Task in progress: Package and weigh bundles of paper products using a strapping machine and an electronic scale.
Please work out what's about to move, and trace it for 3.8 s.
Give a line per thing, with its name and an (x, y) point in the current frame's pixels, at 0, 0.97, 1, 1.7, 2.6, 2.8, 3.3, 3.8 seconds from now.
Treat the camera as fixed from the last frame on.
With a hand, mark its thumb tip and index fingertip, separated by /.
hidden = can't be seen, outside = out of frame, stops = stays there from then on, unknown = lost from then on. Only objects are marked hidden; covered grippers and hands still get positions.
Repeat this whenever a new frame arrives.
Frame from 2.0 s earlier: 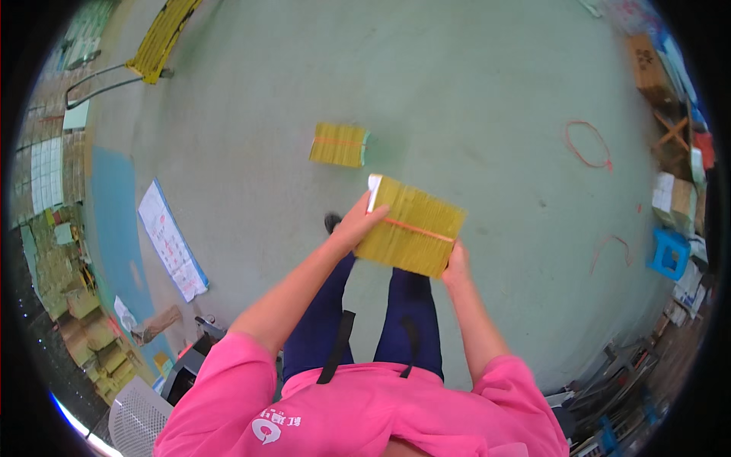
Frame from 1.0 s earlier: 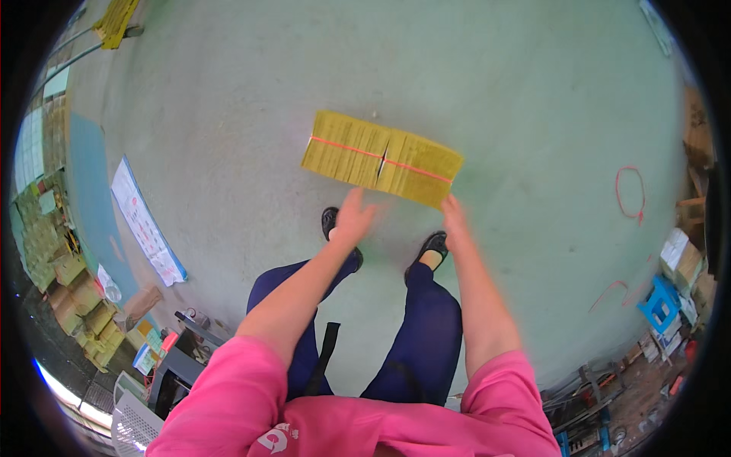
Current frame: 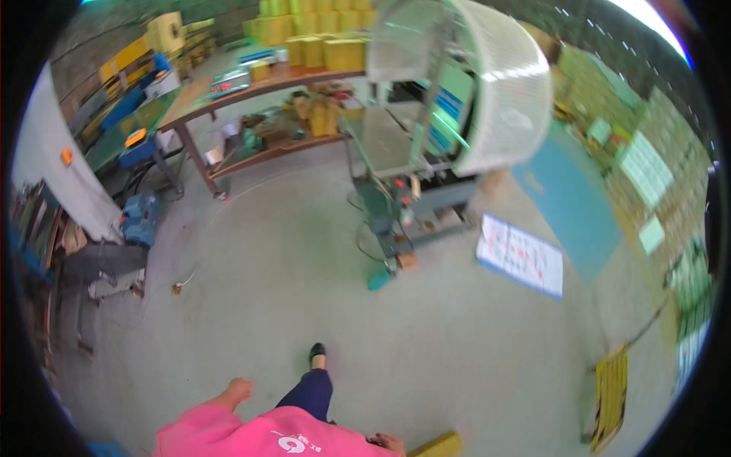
left hand: (254, 383)/(253, 386) (213, 216)/(215, 223) (214, 204)/(217, 211) (244, 79)/(238, 75) (231, 80)/(231, 81) stops
right hand: (376, 434)/(373, 434) (306, 214)/(310, 217) (301, 200)/(303, 203) (264, 118)/(261, 122) (250, 75)/(246, 77) (239, 75)/(238, 76) stops

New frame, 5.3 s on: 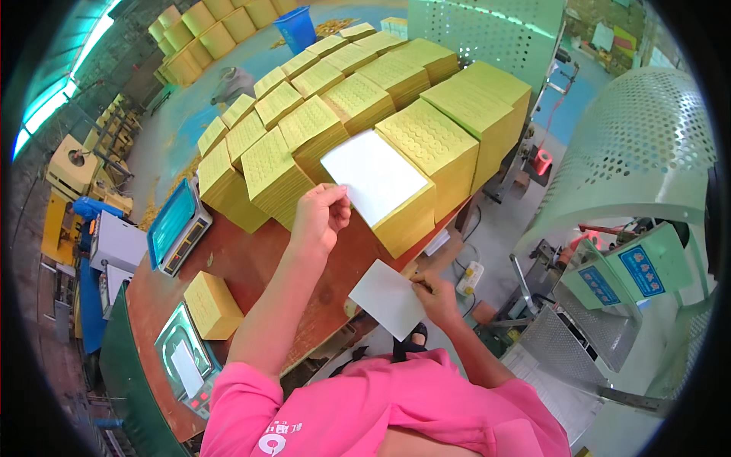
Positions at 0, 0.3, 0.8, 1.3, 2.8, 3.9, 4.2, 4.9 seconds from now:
yellow paper stack: (392, 203) (392, 203) (392, 203) (392, 203) (395, 255) (509, 383) (552, 393) (544, 389)
white paper sheet: (375, 176) (373, 178) (373, 180) (370, 182) (385, 254) (477, 357) hidden hidden
white paper sheet: (388, 298) (387, 301) (400, 298) (405, 295) (449, 295) (516, 429) (563, 434) (565, 406)
left hand: (341, 187)/(337, 193) (342, 190)/(337, 197) (337, 188)/(329, 197) (329, 173)/(322, 164) (396, 211)/(391, 186) (489, 350)/(499, 326) (539, 364)/(539, 345) (533, 364)/(537, 352)
right hand: (413, 287)/(414, 282) (414, 287)/(414, 283) (425, 284)/(423, 279) (429, 284)/(426, 280) (445, 277)/(444, 276) (531, 417)/(531, 417) (568, 425)/(565, 427) (563, 406)/(566, 398)

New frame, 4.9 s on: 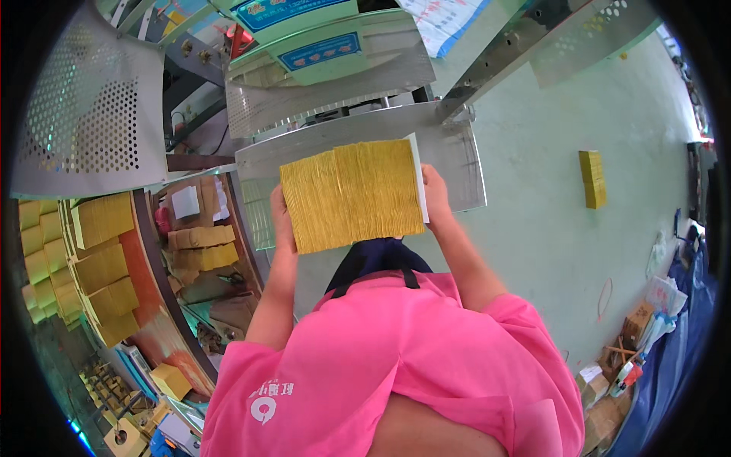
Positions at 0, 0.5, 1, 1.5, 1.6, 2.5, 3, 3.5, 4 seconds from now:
yellow paper stack: (352, 195) (353, 195) (350, 196) (349, 179) (348, 154) (404, 127) (382, 130) (405, 122) (395, 122)
left hand: (301, 195)/(296, 181) (279, 192)/(306, 186) (278, 195)/(304, 189) (312, 192)/(314, 179) (322, 191)/(315, 170) (384, 172)/(363, 140) (379, 176)/(348, 139) (382, 177)/(374, 160) (376, 168)/(369, 155)
right hand: (410, 181)/(409, 169) (422, 184)/(416, 169) (418, 182)/(407, 178) (412, 165)/(403, 152) (417, 153)/(409, 134) (487, 131)/(488, 114) (378, 115)/(380, 59) (359, 144)/(352, 92) (445, 146)/(453, 122)

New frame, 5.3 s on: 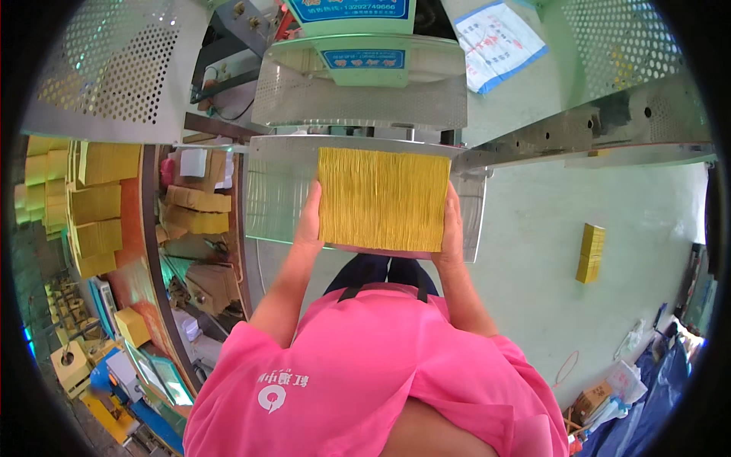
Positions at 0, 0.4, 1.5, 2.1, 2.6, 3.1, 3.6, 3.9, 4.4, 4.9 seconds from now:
yellow paper stack: (383, 200) (394, 163) (395, 132) (408, 129) (376, 128) (377, 187) (408, 228) (492, 323) (560, 356) (593, 334)
left hand: (315, 184)/(332, 174) (335, 152)/(346, 136) (345, 132)/(351, 119) (358, 133)/(367, 123) (325, 126)/(338, 118) (286, 179)/(305, 174) (364, 202)/(378, 201) (499, 292)/(502, 290) (585, 336)/(577, 336) (616, 318)/(605, 320)
right hand: (448, 198)/(441, 179) (459, 165)/(447, 145) (456, 144)/(444, 122) (459, 148)/(452, 138) (411, 133)/(422, 115) (455, 215)/(447, 211) (467, 245)/(457, 230) (510, 347)/(510, 330) (555, 377)/(556, 366) (585, 353)/(584, 343)

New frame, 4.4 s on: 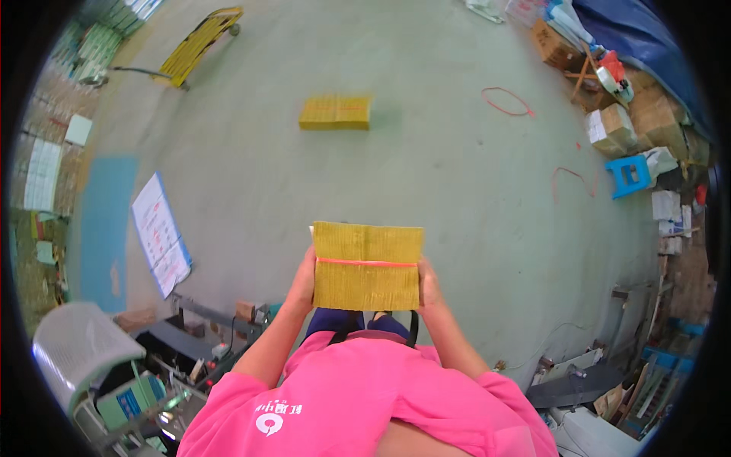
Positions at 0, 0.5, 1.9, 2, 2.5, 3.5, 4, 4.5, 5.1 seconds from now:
yellow paper stack: (367, 266) (388, 140) (382, 126) (382, 126) (382, 121) (371, 99) hidden hidden hidden
left hand: (316, 246)/(332, 242) (355, 104)/(366, 119) (351, 127)/(344, 136) (351, 136)/(351, 147) (365, 132)/(367, 137) (309, 160)/(295, 161) (435, 296)/(431, 304) (473, 375)/(472, 371) outside
right hand: (417, 257)/(403, 249) (426, 141)/(412, 144) (400, 130)/(408, 140) (400, 133)/(409, 144) (403, 126)/(399, 134) (387, 125)/(386, 127) (397, 156)/(394, 159) (326, 318)/(329, 314) outside

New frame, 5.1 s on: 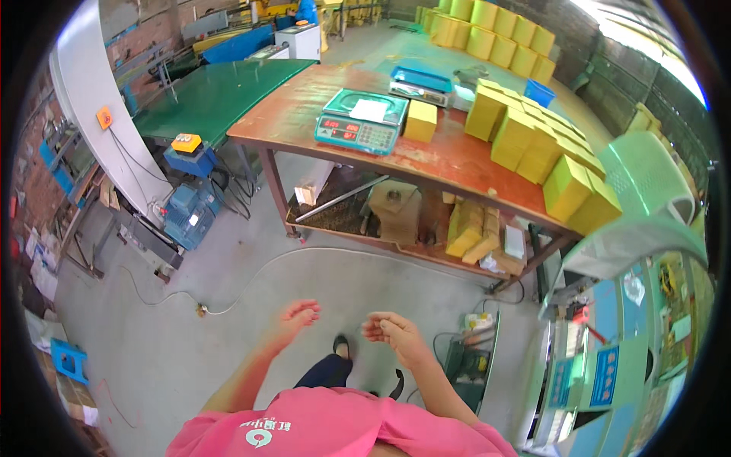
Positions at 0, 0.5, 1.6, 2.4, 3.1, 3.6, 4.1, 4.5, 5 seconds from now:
left hand: (313, 316)/(318, 307) (369, 135)/(371, 122) (364, 123)/(367, 117) (370, 100)/(366, 108) (363, 105)/(363, 103) (368, 104)/(366, 107) (365, 111)/(364, 113) (365, 109)/(365, 112) (361, 108)/(360, 100)
right hand: (383, 324)/(370, 320) (393, 165)/(383, 162) (386, 130)/(386, 128) (373, 112)/(372, 110) (375, 111)/(374, 109) (372, 112)/(372, 109) (385, 110)/(388, 103) (370, 110)/(371, 113) (376, 113)/(378, 116)

